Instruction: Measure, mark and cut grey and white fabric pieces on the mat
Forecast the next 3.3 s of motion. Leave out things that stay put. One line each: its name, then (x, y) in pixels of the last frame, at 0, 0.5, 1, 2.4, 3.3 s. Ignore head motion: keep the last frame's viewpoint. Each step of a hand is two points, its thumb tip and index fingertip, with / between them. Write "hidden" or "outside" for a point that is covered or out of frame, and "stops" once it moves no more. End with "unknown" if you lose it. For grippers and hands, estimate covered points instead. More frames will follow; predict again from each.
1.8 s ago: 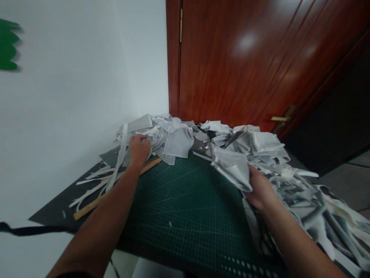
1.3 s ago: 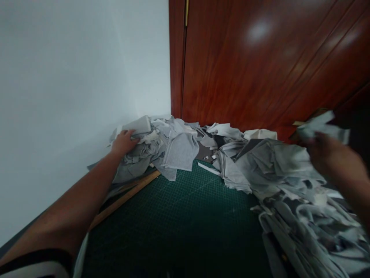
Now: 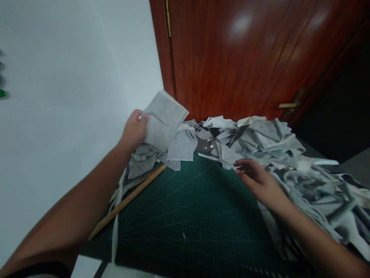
large light grey fabric panel: (164, 120) (215, 188) (227, 181) (229, 215) (206, 196)
left hand: (146, 117)/(148, 119) (203, 172)/(211, 172) (197, 170)/(195, 171) (170, 185)/(169, 182) (122, 143)/(122, 136)
right hand: (236, 170)/(235, 163) (225, 177)/(223, 165) (244, 174)/(250, 172) (297, 183)/(276, 181) (318, 178)/(314, 183)

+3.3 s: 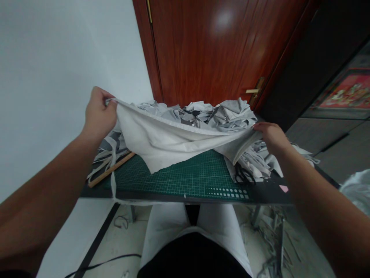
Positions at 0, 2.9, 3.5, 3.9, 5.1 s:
large light grey fabric panel: (179, 141) (182, 159) (180, 166) stops
wooden ruler: (110, 171) (110, 171) (110, 171) (110, 171) (123, 154)
left hand: (114, 104)/(114, 98) (112, 175)/(117, 173) (161, 156)/(162, 148) (139, 156)/(142, 149) (127, 158)/(126, 155)
right hand: (251, 127)/(250, 132) (246, 187)/(248, 190) (193, 166)/(195, 156) (207, 167)/(212, 158) (192, 171)/(196, 160)

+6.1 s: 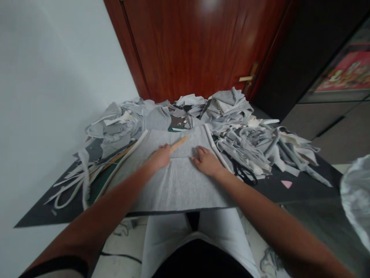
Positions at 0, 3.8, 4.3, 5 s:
large light grey fabric panel: (173, 171) (173, 172) (180, 144) (177, 156)
wooden ruler: (147, 164) outside (92, 143) (89, 177)
left hand: (168, 156)/(171, 150) (65, 110)/(55, 109) (107, 143)/(102, 141) (121, 169)/(119, 169)
right hand: (193, 157)/(196, 148) (286, 76)/(290, 81) (243, 125)/(245, 126) (226, 176)/(228, 179)

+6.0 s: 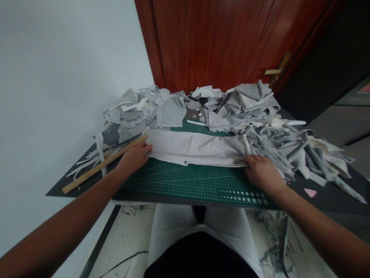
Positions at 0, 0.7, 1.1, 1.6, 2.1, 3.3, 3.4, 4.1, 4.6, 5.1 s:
large light grey fabric panel: (195, 148) (195, 177) (206, 173) (230, 174) (227, 169) (205, 164) (201, 159) (200, 161) (198, 162) (202, 158)
left hand: (145, 155)/(150, 152) (170, 139)/(177, 122) (189, 167)/(191, 140) (187, 175)/(192, 151) (180, 146)/(176, 140) unknown
right hand: (249, 166)/(246, 165) (215, 159)/(211, 126) (201, 137)/(207, 138) (235, 121)/(246, 94) (274, 113)/(292, 70) (242, 130)/(251, 125) (240, 136)/(244, 131) (224, 136)/(224, 126) (224, 140)/(221, 126) (241, 124)/(246, 118)

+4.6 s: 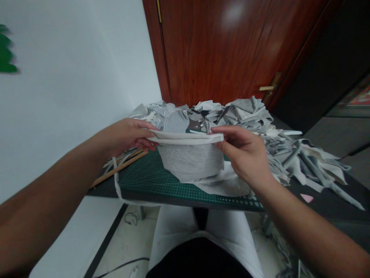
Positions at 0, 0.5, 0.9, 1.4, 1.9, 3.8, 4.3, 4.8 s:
large light grey fabric panel: (197, 161) (199, 157) (194, 155) (192, 157) (206, 161) (266, 113) (245, 126) (196, 176)
left hand: (156, 136)/(158, 133) (152, 134)/(156, 127) (161, 120)/(159, 124) (165, 116)/(159, 114) (205, 112)/(196, 105) (158, 155)/(160, 151) (131, 139)/(130, 132) (149, 156)/(149, 152)
right hand: (215, 143)/(212, 132) (228, 131)/(230, 126) (229, 123)/(228, 118) (216, 131)/(219, 121) (188, 129)/(195, 127) unknown

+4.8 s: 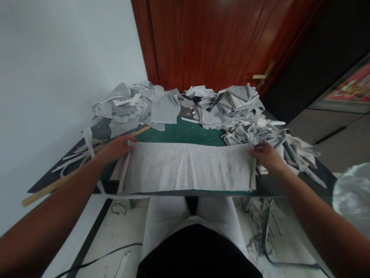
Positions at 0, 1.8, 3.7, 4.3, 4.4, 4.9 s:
large light grey fabric panel: (188, 167) (187, 166) (183, 179) (181, 176) (182, 176) (176, 164)
wooden ruler: (64, 180) (64, 180) (64, 180) (64, 180) (86, 154) (60, 189)
left hand: (134, 146)/(134, 142) (119, 163)/(123, 161) (118, 147)/(119, 141) (116, 148)/(110, 145) (106, 140)/(101, 139) (124, 156)/(124, 150)
right hand: (251, 148)/(254, 148) (252, 177)/(248, 174) (250, 153)/(250, 154) (229, 152)/(232, 143) (193, 177)/(194, 161) (166, 168)/(171, 152)

